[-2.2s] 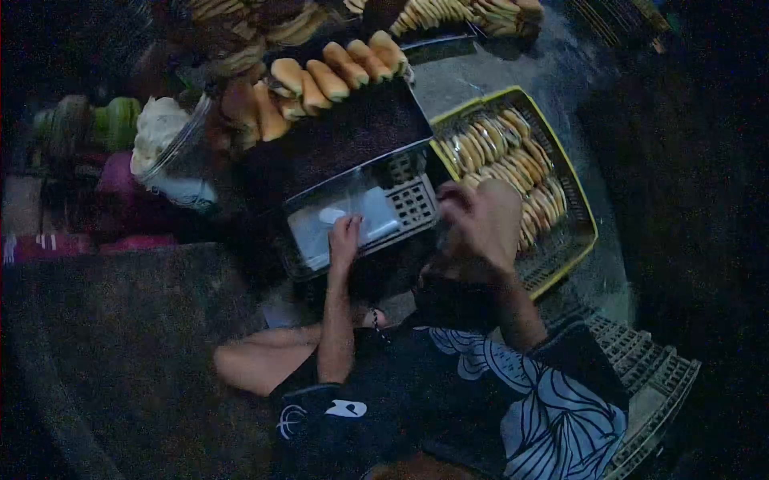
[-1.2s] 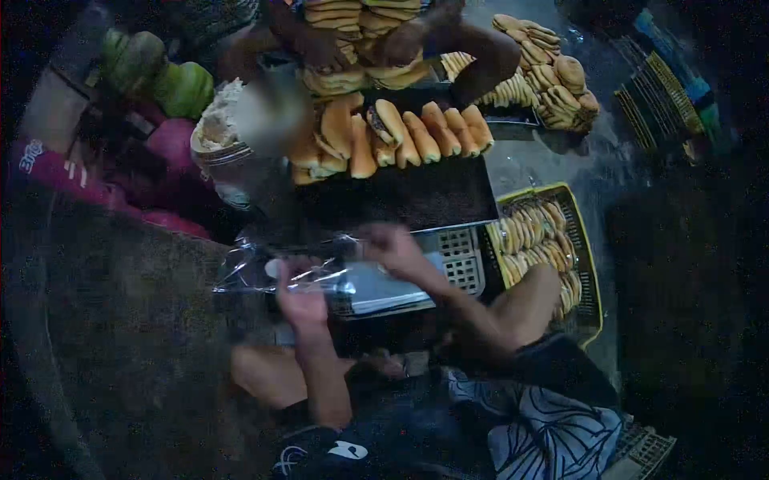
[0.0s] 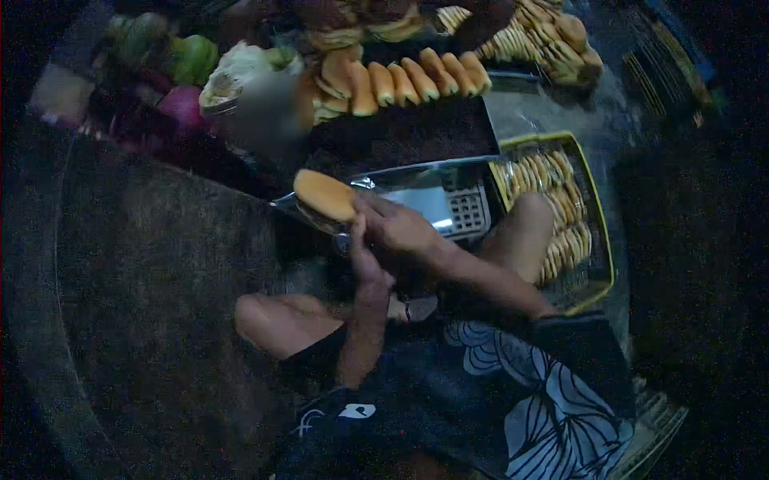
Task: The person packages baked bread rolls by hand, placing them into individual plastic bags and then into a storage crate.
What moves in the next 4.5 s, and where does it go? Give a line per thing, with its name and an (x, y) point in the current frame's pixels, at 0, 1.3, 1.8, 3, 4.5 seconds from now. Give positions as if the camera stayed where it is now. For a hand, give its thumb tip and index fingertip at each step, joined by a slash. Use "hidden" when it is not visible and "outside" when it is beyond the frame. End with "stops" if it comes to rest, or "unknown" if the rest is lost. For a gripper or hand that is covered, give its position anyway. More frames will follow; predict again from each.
filled bread roll: (327, 197) (579, 272) (580, 282) stops
filled bread roll: (421, 80) (421, 80) (421, 80) (470, 109) (361, 182)
clear plastic bag: (324, 202) (576, 275) (580, 282) stops
clear plastic bag: hidden (415, 207) (469, 220) (312, 155) (368, 181)
left hand: (348, 212)/(360, 199) (430, 199)/(423, 204) (470, 242)/(471, 237) (284, 160)/(301, 139) (373, 190)/(371, 172)
right hand: (372, 229)/(358, 204) (592, 229)/(601, 236) (481, 248)/(486, 243) (488, 126)/(497, 111) (464, 209)/(459, 182)

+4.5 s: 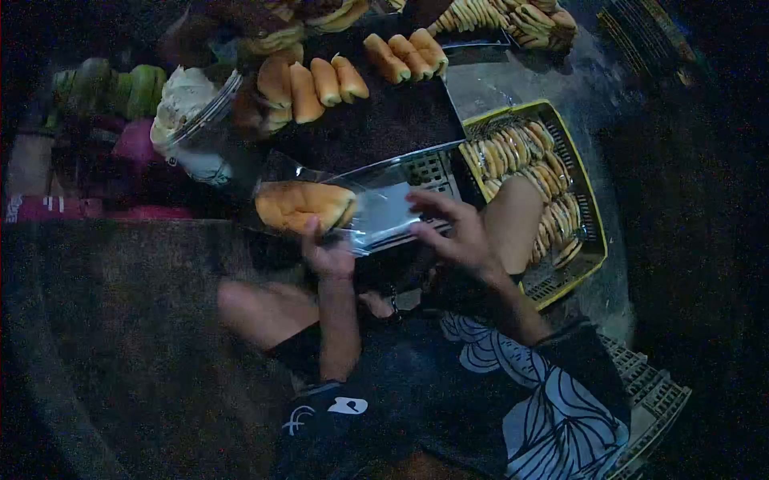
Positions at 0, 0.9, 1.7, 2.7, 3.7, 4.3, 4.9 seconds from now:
filled bread roll: (304, 206) (570, 250) stops
filled bread roll: (386, 58) (386, 58) (386, 58) (384, 81) (323, 190) (595, 235) (544, 265)
clear plastic bag: (310, 206) (569, 250) stops
clear plastic bag: hidden (372, 212) (410, 232) (268, 186) (316, 194) (597, 233) (544, 265)
left hand: (314, 217)/(315, 193) (395, 198)/(381, 195) (423, 253)/(417, 251) (244, 209)/(258, 183) (344, 230)/(356, 197) (516, 224)/(511, 175) (403, 199)/(388, 197)
right hand: (408, 232)/(404, 196) (569, 249)/(583, 259) (434, 262)/(438, 252) (396, 87)/(406, 77) (370, 228)/(375, 210) (587, 245)/(587, 245) (533, 263)/(550, 273)

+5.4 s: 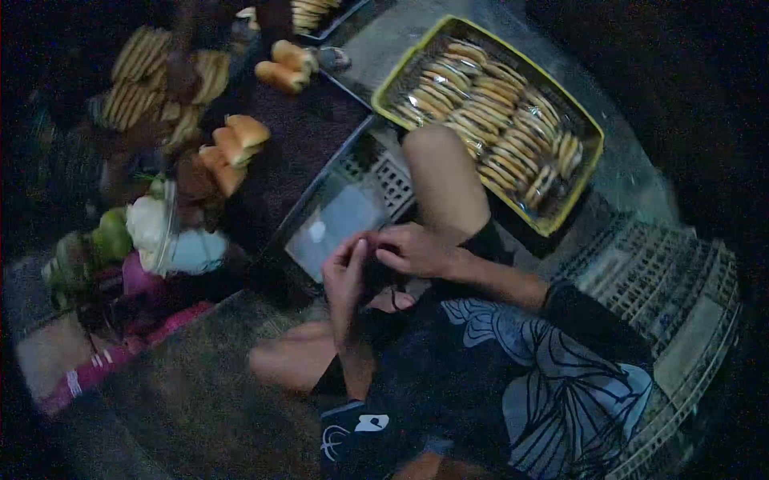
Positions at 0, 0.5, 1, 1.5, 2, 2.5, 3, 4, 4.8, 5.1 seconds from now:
filled bread roll: (281, 77) (281, 77) (276, 73) (289, 230) (326, 224) (308, 239) (279, 263) (551, 196) stops
clear plastic bag: (346, 233) (320, 180) (242, 261) (246, 267) (272, 249) (306, 228) (284, 263) (551, 196) stops
left hand: (361, 244)/(365, 238) (365, 256)/(354, 238) (218, 288)/(217, 272) (222, 298)/(216, 265) (240, 291)/(233, 253) (325, 284)/(327, 251) (276, 290)/(291, 246) (281, 251)/(284, 228) (243, 304)/(243, 287) (245, 275)/(248, 255)
right hand: (382, 258)/(384, 248) (364, 205)/(339, 194) (277, 85)/(287, 69) (265, 216)/(266, 197) (309, 221)/(313, 207) (303, 259)/(302, 247) (322, 285)/(313, 258) (564, 170)/(582, 156) (676, 104)/(677, 55) unknown

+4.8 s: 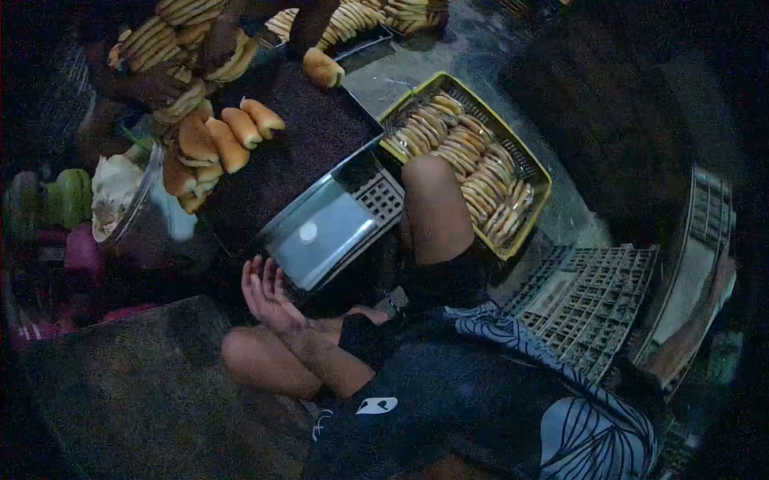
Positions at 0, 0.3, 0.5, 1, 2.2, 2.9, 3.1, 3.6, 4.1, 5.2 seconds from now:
filled bread roll: (263, 118) (263, 118) (263, 118) (263, 118) (263, 118) (263, 118) (263, 118) (263, 118) (263, 118) (290, 219)
clear plastic bag: (320, 234) (320, 234) (320, 234) (320, 234) (320, 234) (327, 233) (320, 233) (334, 240) (275, 237) (239, 216)
gray-white plastic crate: (697, 270) (689, 185) (617, 99) (491, 135) (473, 144) (486, 133) stops
left hand: (250, 276)/(249, 261) (270, 237)/(271, 221) (290, 231)/(285, 212) (313, 203)/(306, 188) (419, 138)/(419, 140) (369, 197)/(357, 198) (338, 213)/(334, 218) (368, 238)/(364, 238) (286, 253)/(282, 236) (259, 235)/(265, 197)
right hand: (622, 117)/(623, 99) (666, 49)/(665, 44) (612, 29)/(612, 29) (441, 135)/(447, 135) (484, 206)/(484, 201) (475, 178)/(481, 168) (484, 151)/(492, 145) (382, 246)/(381, 237) (306, 212)/(291, 222) (311, 197)/(313, 194)

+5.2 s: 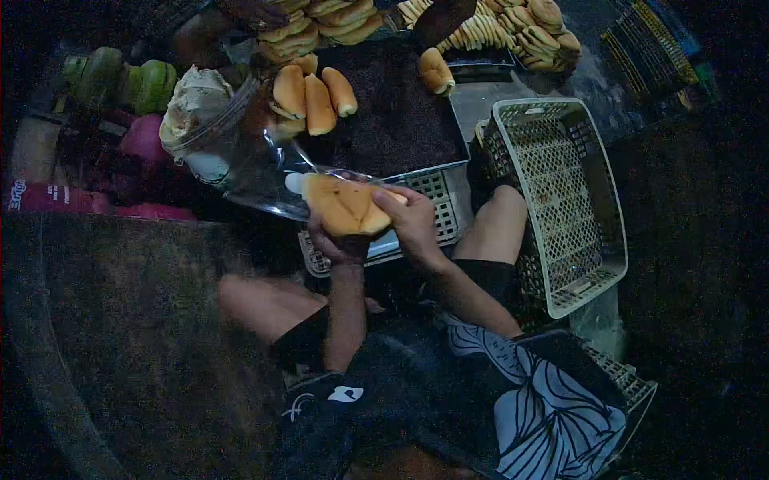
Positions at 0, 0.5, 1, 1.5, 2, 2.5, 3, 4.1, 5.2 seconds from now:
filled bread roll: (348, 205) (348, 204) (434, 148) (512, 138) stops
filled bread roll: (436, 72) (436, 72) (436, 72) (436, 72) (436, 72) (436, 72) (442, 130) (398, 216) (371, 208)
clear plastic bag: (303, 182) (337, 199) (438, 147) (513, 138) stops
clear plastic bag: hidden hidden hidden (381, 223) (397, 213) (424, 162) (312, 193) (329, 171) (356, 200)
left hand: (314, 213)/(334, 177) (303, 217)/(330, 181) (448, 201)/(424, 172) (410, 218)/(398, 214) (407, 223)/(406, 223) (423, 232)/(419, 221) (300, 200)/(310, 181) (317, 189)/(311, 161) (351, 224)/(363, 180)
right hand: (377, 198)/(379, 193) (377, 225)/(381, 212) (460, 192)/(485, 156) (504, 130)/(509, 124) (411, 247)/(409, 236) (464, 183)/(441, 168) (456, 150)/(464, 137) (417, 223)/(444, 177) (405, 230)/(411, 220)

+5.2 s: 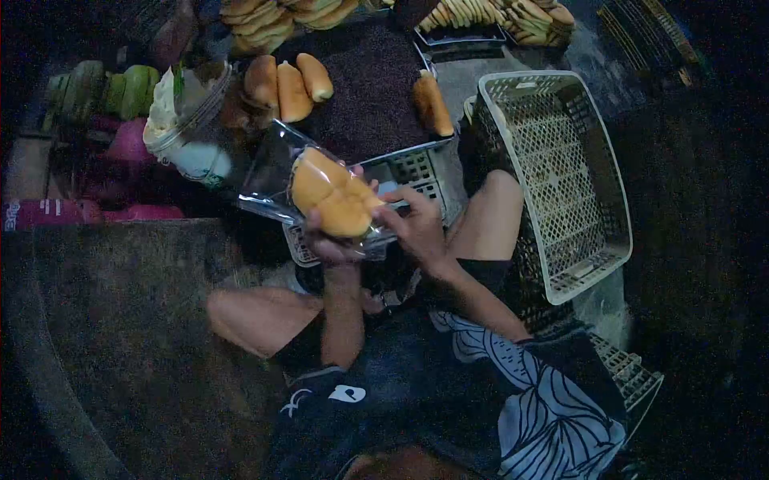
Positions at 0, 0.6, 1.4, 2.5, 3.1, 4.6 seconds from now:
filled bread roll: (334, 194) (484, 122) (518, 114) stops
filled bread roll: (431, 104) (431, 104) (431, 104) (398, 131) (344, 184) (528, 114)
clear plastic bag: (310, 187) (487, 123) (518, 114) stops
clear plastic bag: hidden (372, 196) (370, 182) (253, 166) (309, 167) (530, 115)
left hand: (310, 213)/(326, 165) (426, 156)/(441, 143) (393, 214)/(389, 212) (234, 188)/(260, 154) (299, 201)/(325, 161) (403, 210)/(385, 196)
right hand: (373, 216)/(382, 204) (495, 149)/(507, 118) (396, 232)/(393, 220) (418, 145)/(425, 126) (359, 187)/(399, 146) (510, 108)/(527, 98)

